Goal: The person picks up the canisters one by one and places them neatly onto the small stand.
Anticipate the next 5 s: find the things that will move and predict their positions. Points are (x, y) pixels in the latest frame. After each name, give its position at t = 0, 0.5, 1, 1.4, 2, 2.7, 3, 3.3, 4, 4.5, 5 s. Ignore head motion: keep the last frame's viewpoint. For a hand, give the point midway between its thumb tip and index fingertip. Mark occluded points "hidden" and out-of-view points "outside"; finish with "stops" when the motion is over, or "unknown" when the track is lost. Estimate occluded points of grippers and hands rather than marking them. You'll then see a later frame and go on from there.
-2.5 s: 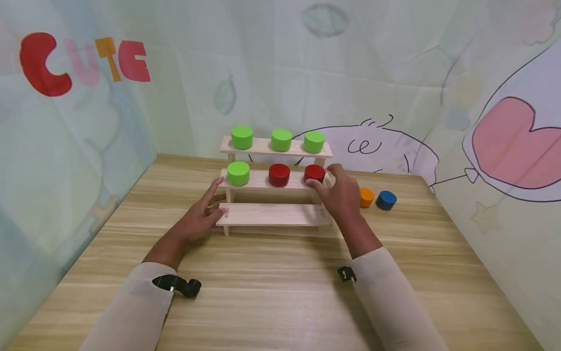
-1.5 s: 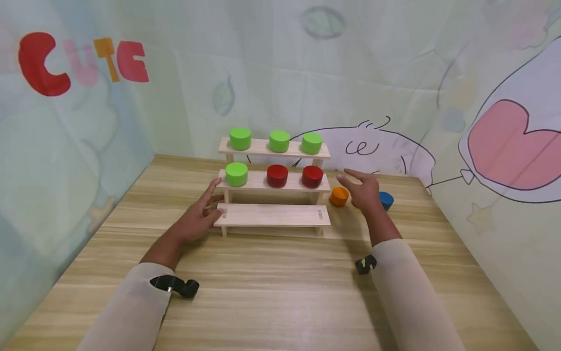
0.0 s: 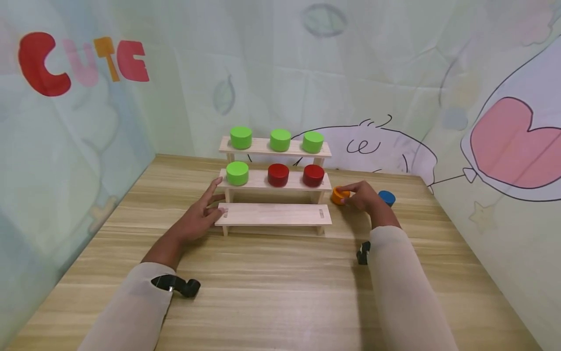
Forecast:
orange round canister: (340, 196) (340, 194) (344, 190) (345, 184) (354, 163) (342, 146) (320, 147) (298, 152) (252, 182) (238, 199) (238, 205)
right hand: (330, 196) (329, 193) (333, 186) (336, 180) (345, 159) (332, 145) (312, 147) (292, 152) (245, 181) (229, 197) (228, 204)

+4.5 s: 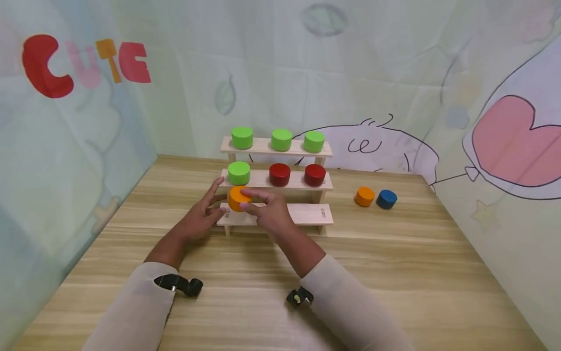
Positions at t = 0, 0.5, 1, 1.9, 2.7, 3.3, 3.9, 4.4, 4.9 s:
right hand: (231, 197) (230, 204) (229, 206) (235, 206) (261, 210) (297, 205) (330, 192) (345, 182) (352, 184)

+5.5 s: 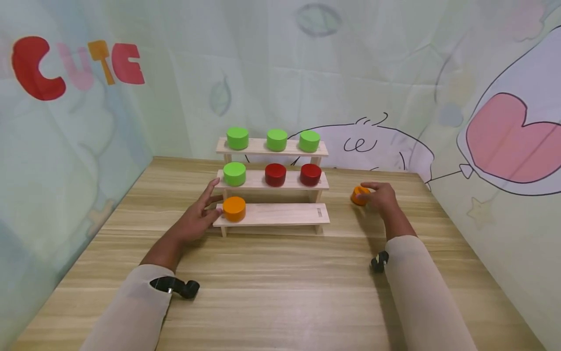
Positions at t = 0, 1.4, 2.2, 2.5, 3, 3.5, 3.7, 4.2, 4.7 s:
orange round canister: (360, 196) (359, 190) (363, 173) (361, 169) (356, 159) (339, 159) (329, 161) (303, 174) (285, 192)
right hand: (348, 190) (345, 187) (351, 167) (349, 163) (346, 155) (328, 156) (318, 158) (292, 171) (273, 189)

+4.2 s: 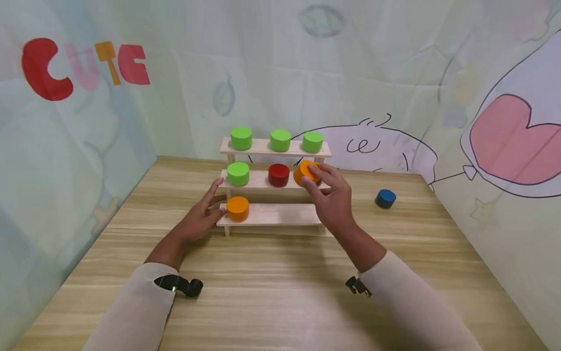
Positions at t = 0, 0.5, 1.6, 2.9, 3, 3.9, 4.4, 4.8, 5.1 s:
orange round canister: (307, 175) (289, 192) (278, 208) stops
right hand: (295, 171) (276, 189) (265, 204) (280, 203) (283, 203) (340, 181) (364, 182) (371, 185) (375, 184)

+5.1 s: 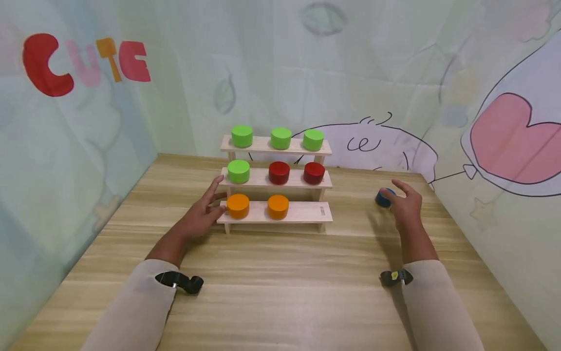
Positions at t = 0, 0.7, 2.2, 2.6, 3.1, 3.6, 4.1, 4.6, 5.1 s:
blue round canister: (386, 197) (386, 197) (384, 198) (384, 199) (386, 192) (380, 177) (369, 169) (342, 175) (322, 191)
right hand: (375, 183) (378, 189) (374, 198) (374, 197) (376, 190) (373, 178) (364, 170) (339, 177) (316, 191)

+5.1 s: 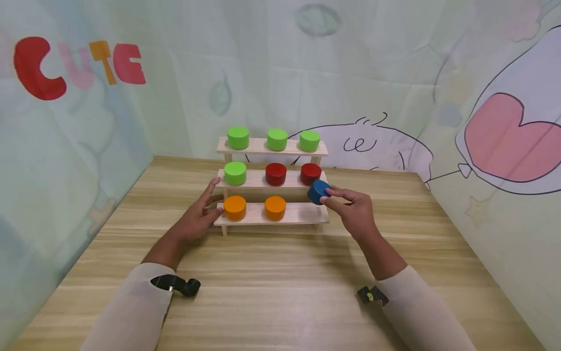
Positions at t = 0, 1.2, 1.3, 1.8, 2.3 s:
blue round canister: (319, 192) (312, 207) stops
right hand: (313, 192) (304, 208) (304, 208) (305, 207) (312, 203)

